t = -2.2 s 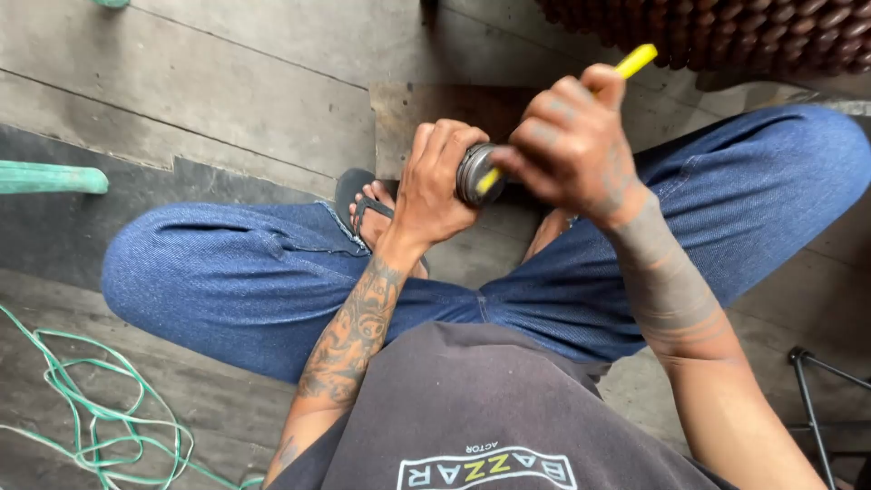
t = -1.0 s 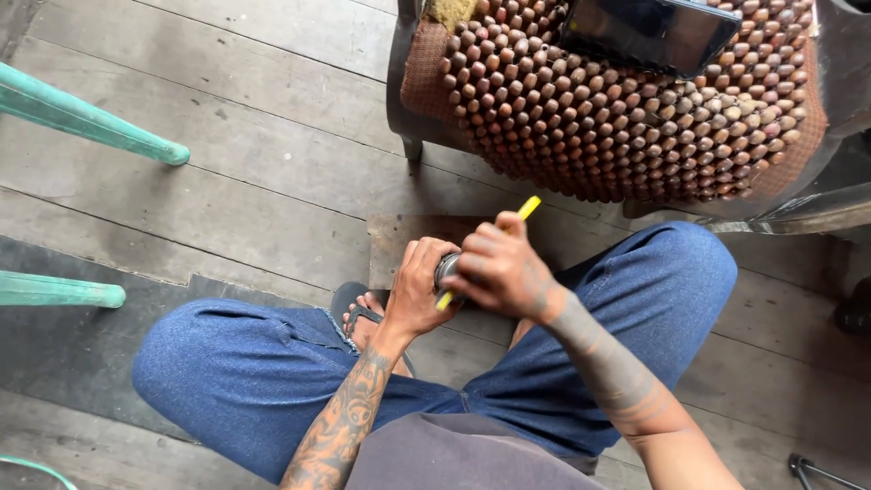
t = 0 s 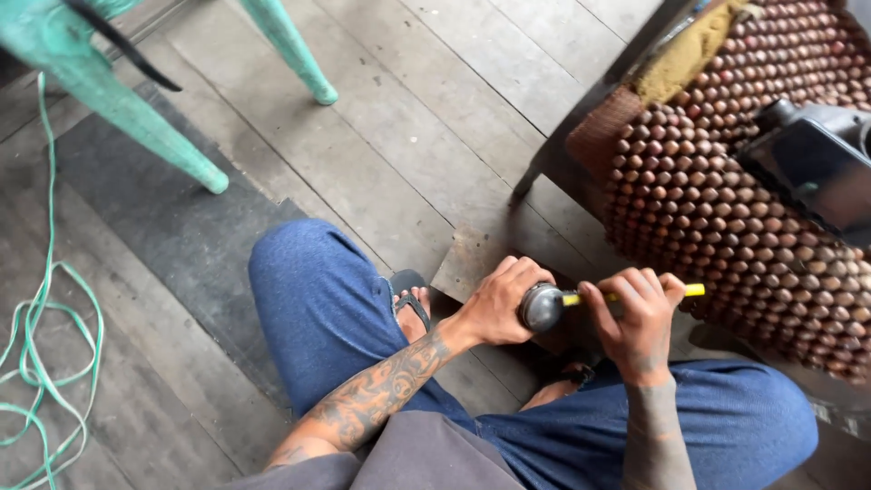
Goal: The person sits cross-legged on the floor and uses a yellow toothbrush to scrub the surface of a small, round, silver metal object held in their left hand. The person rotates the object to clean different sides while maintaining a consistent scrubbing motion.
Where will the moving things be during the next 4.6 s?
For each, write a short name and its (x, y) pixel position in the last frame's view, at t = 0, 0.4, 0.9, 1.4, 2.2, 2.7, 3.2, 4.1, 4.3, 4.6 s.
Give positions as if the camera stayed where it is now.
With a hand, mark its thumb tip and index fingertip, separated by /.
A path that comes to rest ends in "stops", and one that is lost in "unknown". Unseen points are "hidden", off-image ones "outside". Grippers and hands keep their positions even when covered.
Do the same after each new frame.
round silver metal piston: (540, 308) (543, 304) (545, 299) (542, 301) (540, 301) (537, 301) (539, 300) (535, 289) stops
yellow toothbrush: (630, 295) (604, 302) (627, 291) (630, 294) (602, 299) (591, 303) (616, 292) (588, 293) (626, 285) (615, 288)
left hand: (534, 327)/(552, 286) (558, 330)/(554, 284) (545, 313)/(553, 280) (534, 322)/(553, 280) (537, 319)/(551, 279) (540, 321)/(549, 279) (538, 320)/(549, 277) (548, 304)/(547, 273) (534, 317)/(546, 274) (530, 313)/(543, 269)
right hand: (583, 286)/(597, 298) (556, 299)/(572, 312) (580, 281)/(597, 295) (582, 282)/(598, 295) (554, 297)/(572, 307) (544, 300)/(561, 310) (572, 283)/(585, 297) (539, 292)/(557, 301) (577, 274)/(593, 289) (569, 279)/(583, 292)

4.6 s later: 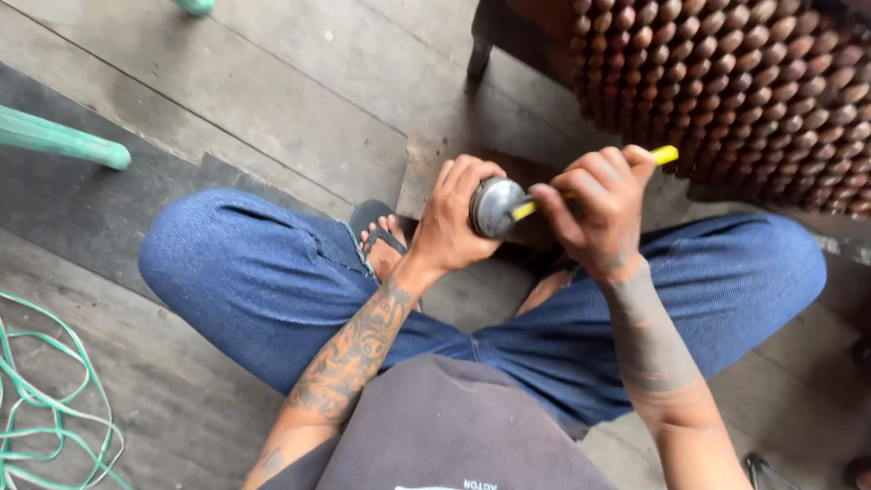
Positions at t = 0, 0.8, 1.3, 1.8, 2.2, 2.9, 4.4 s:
round silver metal piston: (497, 207) (495, 207) (498, 214) (498, 222) (504, 230) (495, 233) (477, 203)
yellow toothbrush: (592, 184) (616, 175) (614, 180) (624, 174) (637, 165) (583, 193) (543, 212)
left hand: (501, 229)/(505, 177) (503, 228)/(500, 179) (511, 242)/(508, 187) (505, 243)/(512, 196) (502, 241)/(520, 203) (499, 244)/(516, 211) (478, 200)/(471, 170)
right hand: (535, 187)/(555, 195) (550, 170)/(579, 187) (552, 188)/(577, 197) (558, 174)/(588, 192) (559, 172)/(586, 186) (523, 205)/(550, 213) (518, 210)/(506, 174)

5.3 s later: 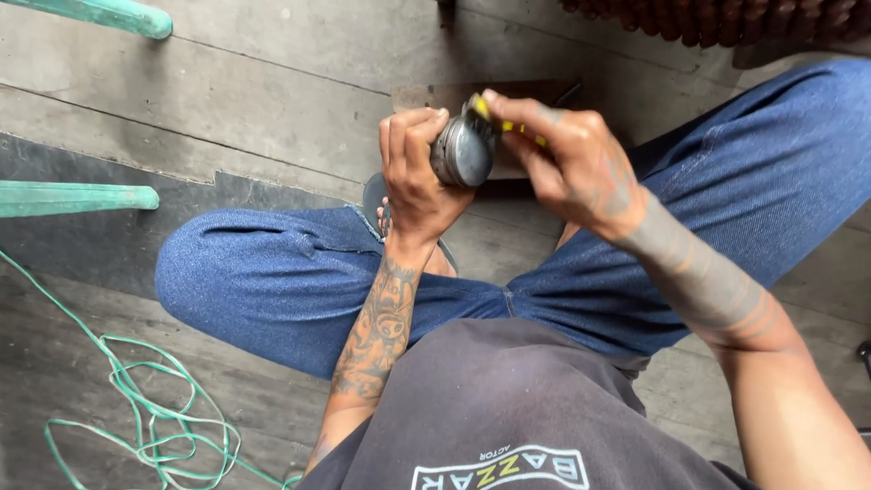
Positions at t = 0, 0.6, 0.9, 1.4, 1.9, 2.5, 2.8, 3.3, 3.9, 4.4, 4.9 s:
round silver metal piston: (461, 151) (464, 149) (465, 174) (464, 178) (475, 200) (484, 197) (482, 192) (494, 201) (474, 221) (458, 225) (473, 220)
yellow toothbrush: (539, 139) (541, 134) (581, 103) (564, 132) (607, 94) (593, 114) (575, 136) (586, 126) (610, 131) (536, 195) (602, 138)
left hand: (462, 147)/(440, 120) (467, 148)/(446, 121) (484, 171)/(448, 130) (486, 199)/(461, 136) (466, 224)/(476, 166) (475, 212)/(492, 159) (475, 208)/(491, 154) (490, 216)/(503, 163) (465, 241)/(477, 187) (458, 248)/(460, 195) (481, 244)/(471, 192)
right hand: (506, 139)/(484, 100) (504, 129)/(485, 106) (541, 91)/(526, 62) (540, 157)/(513, 147) (547, 132)/(560, 112) (538, 154)/(554, 146) (521, 185)/(538, 171) (541, 171)/(553, 160) (560, 163)/(573, 148) (503, 230)/(517, 207) (561, 156)/(576, 147)

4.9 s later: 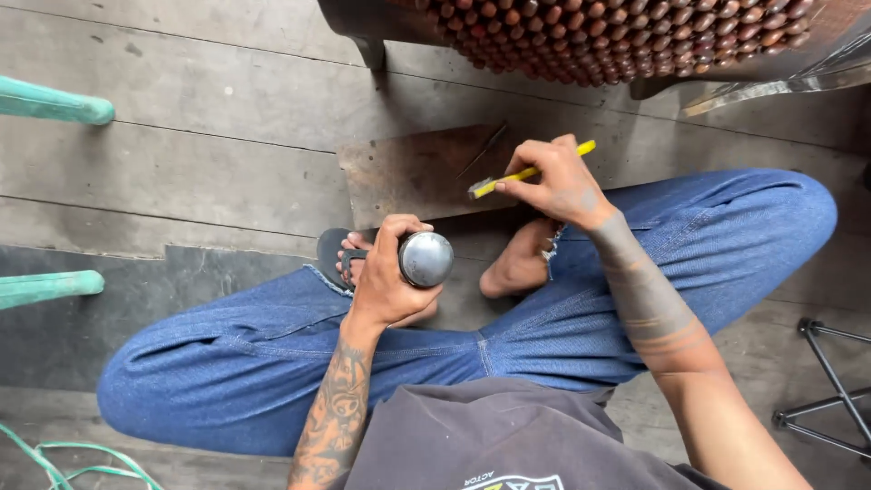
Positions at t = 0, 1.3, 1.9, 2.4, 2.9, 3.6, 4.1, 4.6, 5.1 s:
round silver metal piston: (426, 259) (426, 187) (426, 186) (423, 187) stops
yellow toothbrush: (531, 170) (470, 208) (456, 197) (457, 207) (453, 197) (452, 200) (451, 209) (448, 206) (446, 198)
left hand: (438, 281)/(420, 233) (443, 210)/(408, 171) (433, 195)/(423, 167) (429, 194)/(419, 168) (424, 182)/(418, 169) (421, 181)/(416, 168) (417, 182)/(414, 173) (413, 184)/(410, 170) (430, 207)/(405, 168)
right hand: (498, 190)/(510, 181) (477, 227)/(468, 194) (470, 225)/(458, 192) (469, 236)/(456, 203) (462, 224)/(450, 194) (462, 225)/(452, 194) (463, 238)/(453, 204) (457, 235)/(450, 200) (457, 226)/(449, 192)

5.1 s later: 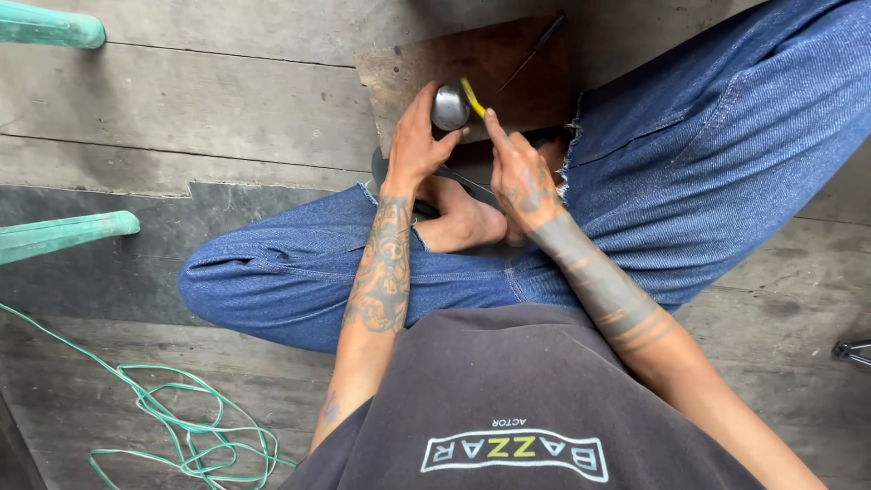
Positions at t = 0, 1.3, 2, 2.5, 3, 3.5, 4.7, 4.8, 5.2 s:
round silver metal piston: (450, 108) (422, 110) stops
yellow toothbrush: (486, 117) (461, 113) (459, 120) (463, 120) (469, 131) (460, 115) (459, 116) (464, 129) (467, 136)
left hand: (466, 129)/(436, 82) (424, 117)/(417, 94) stops
right hand: (498, 151)/(490, 110) (479, 146)/(463, 105) (476, 151)/(460, 112) (480, 152)/(465, 114) (486, 164)/(472, 126) (476, 148)/(463, 109) (477, 150)/(463, 110) (480, 163)/(467, 126) (482, 169)/(470, 130)

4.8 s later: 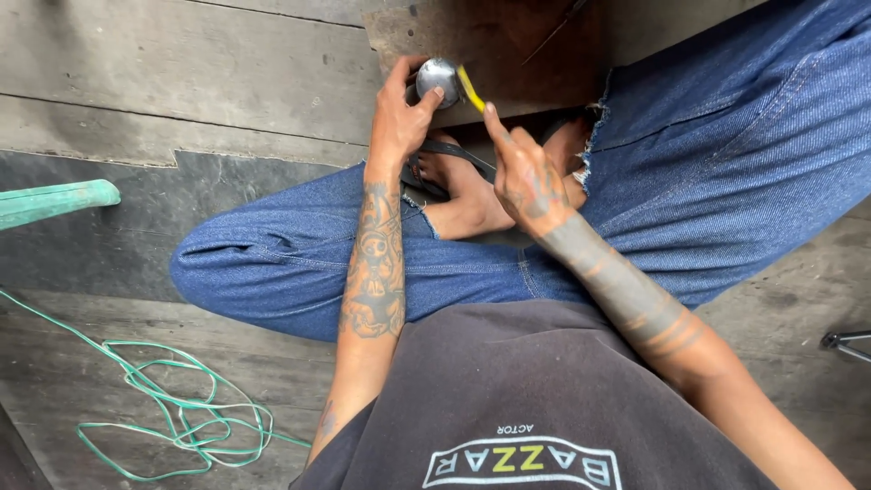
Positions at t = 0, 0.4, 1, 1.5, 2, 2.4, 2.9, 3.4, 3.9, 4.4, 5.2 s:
yellow toothbrush: (485, 109) (488, 117) (487, 116) (482, 92) (483, 102) (483, 94) (484, 110) (482, 99) (480, 91) (487, 114) (489, 93)
right hand: (499, 147)/(488, 106) (502, 154)/(492, 110) (504, 155)/(493, 112) (497, 132)/(485, 86) (499, 139)/(487, 94) (500, 138)/(487, 91) (500, 148)/(488, 103) (498, 136)/(487, 92) (496, 130)/(485, 84) (504, 154)/(492, 111) (506, 130)/(492, 86)

